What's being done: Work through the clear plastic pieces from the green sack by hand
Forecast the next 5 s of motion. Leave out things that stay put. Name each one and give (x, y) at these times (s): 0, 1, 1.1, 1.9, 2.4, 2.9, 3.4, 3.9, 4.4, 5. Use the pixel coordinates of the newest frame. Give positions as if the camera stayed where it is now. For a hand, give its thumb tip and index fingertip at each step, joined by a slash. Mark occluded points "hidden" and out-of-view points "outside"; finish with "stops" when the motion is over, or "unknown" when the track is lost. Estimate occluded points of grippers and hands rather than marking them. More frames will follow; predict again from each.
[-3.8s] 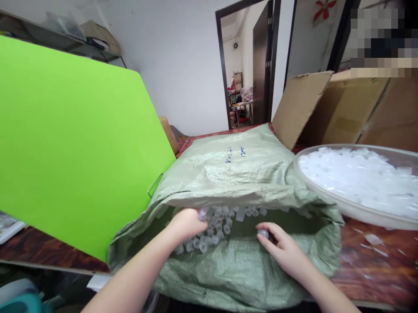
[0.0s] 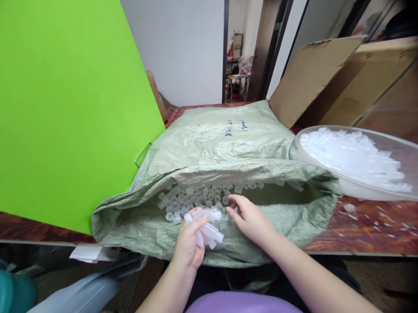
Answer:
bunch of clear plastic tubes: (207, 227) (210, 223) (210, 224) (206, 223) (206, 223) (202, 224) (214, 228) (224, 233) (229, 231) (229, 232)
small clear plastic cap: (217, 215) (220, 208) (221, 208) (211, 209) (212, 208) (212, 212) hidden hidden hidden hidden
small clear plastic cap: hidden (226, 232) (225, 233) (222, 231) (222, 233) (217, 235) hidden hidden hidden hidden
left hand: (210, 217)/(200, 211) (208, 212)/(198, 209) (207, 212)/(198, 209) (200, 212)/(191, 209) (201, 213)/(192, 210) (202, 218)/(191, 213) (220, 232)/(218, 219) (232, 239)/(229, 218) (235, 241)/(234, 221) (235, 241)/(235, 220)
right hand: (228, 209)/(225, 200) (236, 245)/(222, 243) (233, 243)/(222, 241) (222, 235)/(220, 230) (218, 239)/(219, 235) (217, 238)/(218, 236) (227, 207)/(223, 200) (231, 246)/(219, 238) (228, 247)/(234, 231) (230, 241)/(230, 231)

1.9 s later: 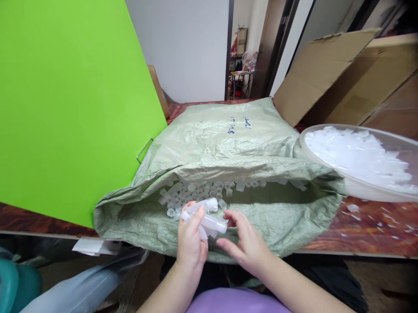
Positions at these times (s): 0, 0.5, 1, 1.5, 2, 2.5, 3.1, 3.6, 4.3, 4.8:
bunch of clear plastic tubes: (208, 218) (208, 219) (204, 220) (216, 223) (226, 229) (231, 227) (231, 228) (229, 230) (211, 217) (203, 208)
left hand: (202, 207)/(193, 204) (203, 208)/(194, 205) (204, 214)/(193, 208) (222, 227)/(220, 215) (233, 235)/(231, 214) (236, 237)/(236, 218) (236, 237)/(237, 217) (233, 237)/(236, 217) (212, 208)/(205, 199) (197, 197)/(200, 194)
right hand: (223, 231)/(221, 225) (220, 235)/(220, 230) (218, 233)/(219, 232) (228, 203)/(225, 196) (232, 242)/(221, 234) (229, 243)/(235, 227) (232, 237)/(231, 227) (233, 237)/(227, 231) (234, 191)/(236, 192) (227, 214)/(224, 203)

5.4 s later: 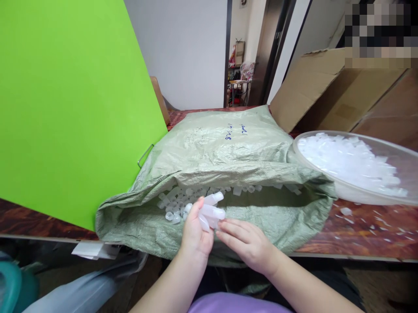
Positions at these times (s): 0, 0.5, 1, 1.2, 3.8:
left hand: (203, 200)/(203, 199) (204, 199)/(201, 196) (202, 201)/(198, 199) (203, 202)/(199, 199) outside/(249, 303)
right hand: (226, 238)/(217, 232) (225, 227)/(225, 224) (219, 228)/(220, 232) (220, 234)/(224, 237) (266, 218)/(261, 214)

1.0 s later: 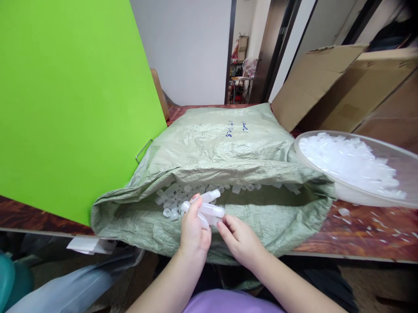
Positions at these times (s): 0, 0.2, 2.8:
left hand: (200, 198)/(197, 196) (202, 199)/(198, 196) outside/(245, 299)
right hand: (218, 226)/(219, 229) (218, 231)/(222, 234) (264, 216)/(259, 213)

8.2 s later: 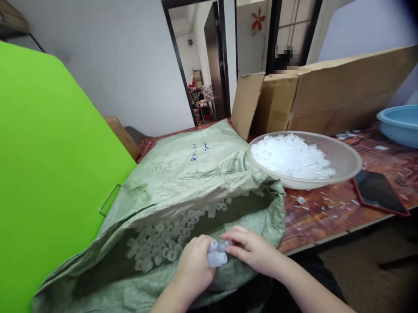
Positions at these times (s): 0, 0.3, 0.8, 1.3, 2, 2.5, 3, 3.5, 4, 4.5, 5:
small clear plastic cap: (228, 243) (230, 247) (225, 241) (222, 241) (220, 239) hidden hidden hidden hidden hidden hidden
bunch of clear plastic tubes: (216, 254) (215, 253) (213, 249) (212, 248) (209, 244) (211, 245) (213, 242) (212, 245) (214, 249) (222, 251) (222, 250)
small clear plastic cap: hidden hidden hidden hidden hidden hidden hidden (215, 243) (216, 250) (231, 250) (228, 249)
left hand: (210, 257)/(216, 251) (211, 256)/(216, 246) (208, 255)/(214, 244) (208, 253)/(212, 243) (211, 249)/(211, 244) (209, 250)/(211, 249) (210, 250)/(211, 244) (210, 252)/(212, 245) (212, 255)/(212, 248) stops
right hand: (228, 247)/(221, 238) (232, 251)/(224, 247) (223, 234)/(229, 246) (222, 240)/(223, 243) (218, 245)/(218, 236) (216, 235)/(222, 241) (224, 210)/(227, 204) (220, 252)/(212, 237) (226, 259)/(216, 261) (222, 257)/(219, 245) (226, 257)/(225, 249)

